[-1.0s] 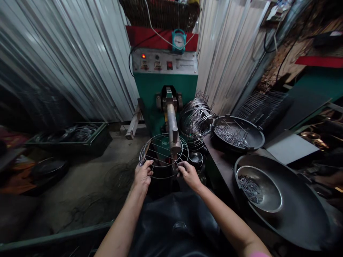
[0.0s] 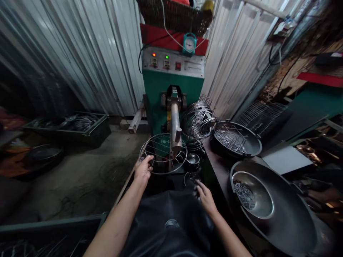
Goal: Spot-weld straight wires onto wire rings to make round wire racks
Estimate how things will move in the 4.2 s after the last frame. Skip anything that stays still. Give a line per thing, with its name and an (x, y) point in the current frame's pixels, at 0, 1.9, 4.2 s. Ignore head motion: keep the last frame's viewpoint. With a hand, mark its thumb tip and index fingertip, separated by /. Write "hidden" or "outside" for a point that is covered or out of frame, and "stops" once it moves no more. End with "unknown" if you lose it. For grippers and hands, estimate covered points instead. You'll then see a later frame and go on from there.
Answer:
left hand: (155, 156)/(148, 159) (153, 156)/(146, 158) (136, 198)/(130, 196)
right hand: (197, 185)/(194, 181) (177, 163)/(175, 164) (245, 186)/(248, 188)

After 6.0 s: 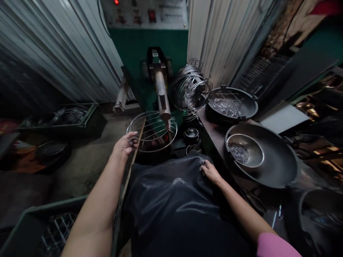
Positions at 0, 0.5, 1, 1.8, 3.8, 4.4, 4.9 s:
right hand: (201, 167)/(200, 167) (199, 162)/(199, 162) (176, 136)/(176, 137) (171, 137)/(170, 137) (188, 146)/(188, 147) (171, 141)/(170, 142) (171, 136)/(170, 137)

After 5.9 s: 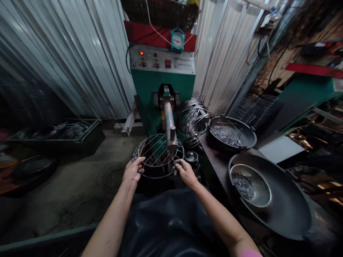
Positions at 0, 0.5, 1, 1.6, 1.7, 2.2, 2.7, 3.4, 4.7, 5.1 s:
right hand: (175, 164)/(174, 164) (175, 162)/(174, 162) (197, 193)/(193, 190) (186, 170)/(183, 169) (178, 166)/(176, 166) (174, 166)/(172, 167) (174, 163)/(173, 163) (175, 163)/(173, 164) (185, 160)/(182, 158) (200, 195)/(196, 193)

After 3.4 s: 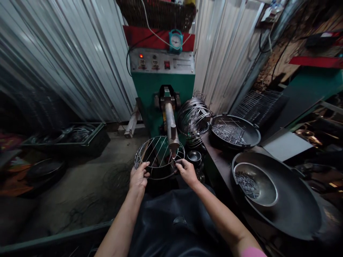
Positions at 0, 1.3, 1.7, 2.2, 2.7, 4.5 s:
left hand: (150, 162)/(143, 163) (150, 161)/(142, 164) (144, 164)/(142, 168) (143, 163)/(138, 167) (143, 164)/(136, 170) (143, 155)/(140, 159)
right hand: (177, 163)/(175, 164) (187, 160)/(184, 158) (203, 195)/(199, 193) (195, 187)/(193, 188) (174, 173)/(173, 173) (180, 220)/(178, 219)

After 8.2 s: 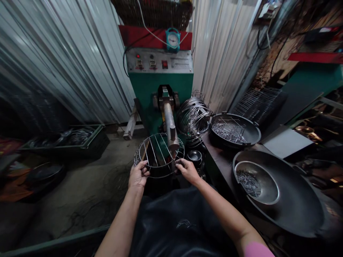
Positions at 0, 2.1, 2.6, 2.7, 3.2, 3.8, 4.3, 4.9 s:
round wire rack: (159, 155) hidden (164, 161) (164, 160) (162, 156) stops
right hand: (176, 165)/(175, 165) (203, 200)/(201, 199) (182, 177)/(180, 177) (176, 175)/(175, 176) (176, 171)/(174, 173) (177, 165)/(176, 166) (180, 167)/(178, 167) (177, 166)/(176, 167)

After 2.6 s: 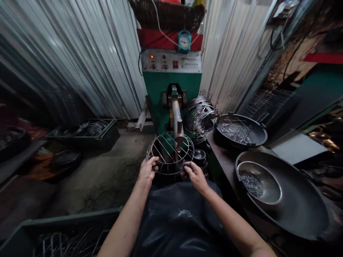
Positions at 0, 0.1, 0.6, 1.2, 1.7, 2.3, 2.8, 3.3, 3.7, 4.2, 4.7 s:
left hand: (159, 158)/(152, 158) (159, 158)/(152, 158) (159, 155)/(152, 156) (160, 152)/(153, 153) (161, 153)/(154, 154) (161, 151)/(154, 152) (160, 152)/(154, 154) (159, 153)/(154, 156) (159, 153)/(154, 156) (162, 153)/(155, 154) (163, 151)/(157, 152)
right hand: (186, 168)/(184, 168) (180, 166)/(180, 167) (180, 163)/(179, 164) (182, 158)/(181, 158) (185, 159)/(182, 159) (182, 158)/(181, 159) (181, 157)/(179, 158) (203, 183)/(200, 180) (195, 172)/(192, 173) (178, 162)/(177, 163) (180, 159)/(178, 160)

